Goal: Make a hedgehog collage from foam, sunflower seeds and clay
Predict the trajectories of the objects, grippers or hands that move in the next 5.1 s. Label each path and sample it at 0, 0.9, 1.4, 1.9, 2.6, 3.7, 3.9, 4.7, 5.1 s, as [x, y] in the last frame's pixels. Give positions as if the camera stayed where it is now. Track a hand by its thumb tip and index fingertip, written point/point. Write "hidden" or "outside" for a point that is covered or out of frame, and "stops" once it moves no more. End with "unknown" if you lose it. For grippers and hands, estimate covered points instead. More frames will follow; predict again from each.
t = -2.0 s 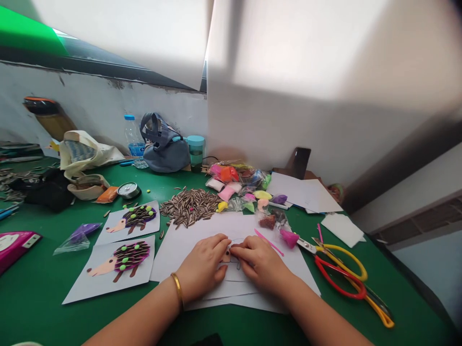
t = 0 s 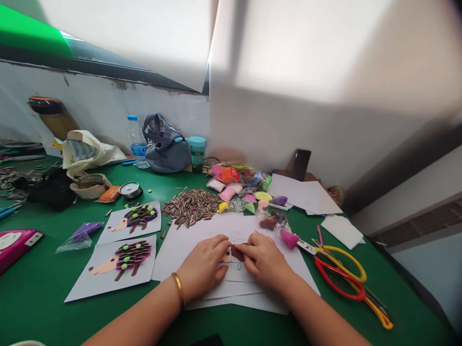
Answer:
left hand: [222, 265]/[234, 247] [224, 265]/[239, 254] [219, 259]/[234, 238] [223, 258]/[231, 231] [225, 260]/[232, 230] [225, 260]/[240, 240] [226, 260]/[238, 240] [227, 260]/[236, 238] [226, 259]/[235, 236]
right hand: [245, 253]/[235, 251] [251, 250]/[239, 243] [260, 244]/[248, 229] [252, 249]/[236, 241] [256, 248]/[239, 235] [257, 247]/[242, 238] [259, 246]/[243, 234] [256, 247]/[241, 240] [257, 247]/[244, 242]

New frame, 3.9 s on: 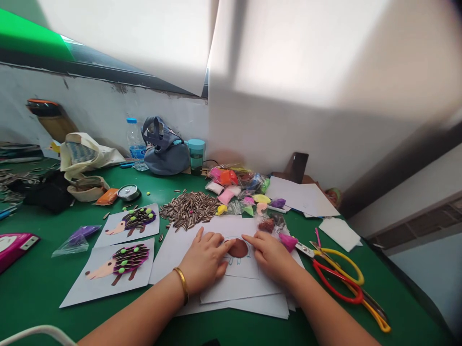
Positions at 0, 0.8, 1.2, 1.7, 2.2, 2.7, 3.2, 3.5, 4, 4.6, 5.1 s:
left hand: [224, 263]/[237, 243] [225, 263]/[234, 241] [225, 263]/[233, 239] [224, 262]/[233, 236] [226, 266]/[231, 232] stops
right hand: [257, 249]/[241, 237] [255, 250]/[240, 243] [256, 250]/[242, 245] [255, 253]/[244, 251] [245, 264]/[227, 254] [243, 264]/[224, 252] [240, 261]/[224, 251] [240, 259]/[226, 250] [239, 256]/[227, 247] [240, 263]/[224, 255] [246, 265]/[228, 254]

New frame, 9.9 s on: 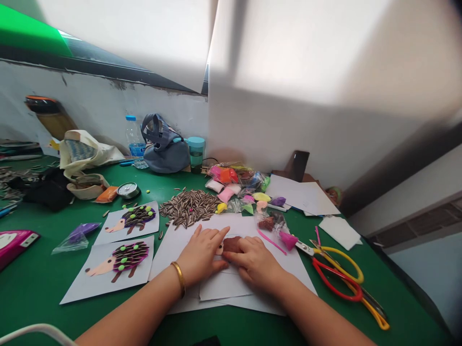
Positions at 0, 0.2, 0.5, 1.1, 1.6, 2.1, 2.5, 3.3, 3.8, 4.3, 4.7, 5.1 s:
left hand: [226, 263]/[231, 231] [226, 262]/[231, 231] [226, 264]/[231, 230] [226, 264]/[231, 230] [226, 264]/[231, 230] [226, 263]/[231, 230] [226, 264]/[230, 230] [225, 264]/[231, 230] [224, 265]/[230, 230] [225, 263]/[230, 230] [226, 261]/[240, 249] [229, 267]/[249, 254]
right hand: [241, 264]/[222, 255] [239, 266]/[220, 255] [244, 260]/[225, 251] [246, 261]/[227, 253] [253, 257]/[234, 251] [251, 259]/[234, 252] [256, 258]/[237, 251] [256, 263]/[237, 252] [264, 259]/[242, 249] [264, 258]/[245, 251] [260, 259]/[243, 254] [260, 258]/[244, 252]

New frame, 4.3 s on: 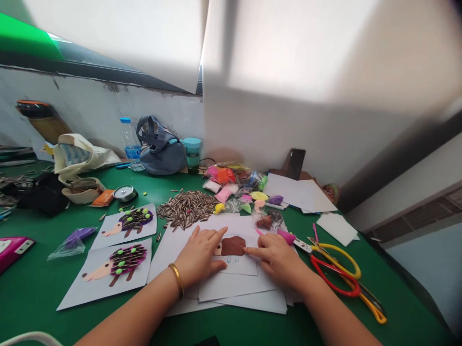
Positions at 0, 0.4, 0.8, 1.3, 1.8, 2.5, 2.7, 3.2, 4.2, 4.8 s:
brown clay piece: [232, 246] [236, 245] [239, 244] [240, 244] [240, 245] [241, 245] [241, 246] [241, 245] [242, 247] [234, 247]
left hand: [224, 263]/[228, 230] [224, 261]/[239, 249] [227, 267]/[247, 253] [227, 267]/[247, 254] [227, 268]/[247, 254] [227, 268]/[249, 252] [226, 268]/[249, 252] [226, 268]/[248, 252] [225, 268]/[247, 254] [225, 262]/[232, 230]
right hand: [263, 257]/[243, 251] [259, 258]/[242, 253] [258, 257]/[242, 252] [260, 259]/[241, 254] [260, 260]/[242, 256] [262, 253]/[244, 245] [260, 251]/[245, 245] [262, 252]/[246, 246] [254, 250]/[238, 238] [253, 250]/[237, 236]

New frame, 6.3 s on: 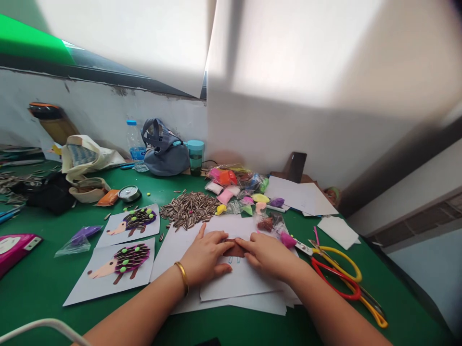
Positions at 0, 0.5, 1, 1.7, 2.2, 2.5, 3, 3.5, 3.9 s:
right hand: [248, 255]/[236, 242] [247, 252]/[236, 241] [243, 252]/[233, 240] [249, 248]/[238, 233] [249, 250]/[238, 239] [251, 246]/[240, 237] [252, 250]/[238, 241] [250, 260]/[238, 252] [249, 257]/[237, 249]

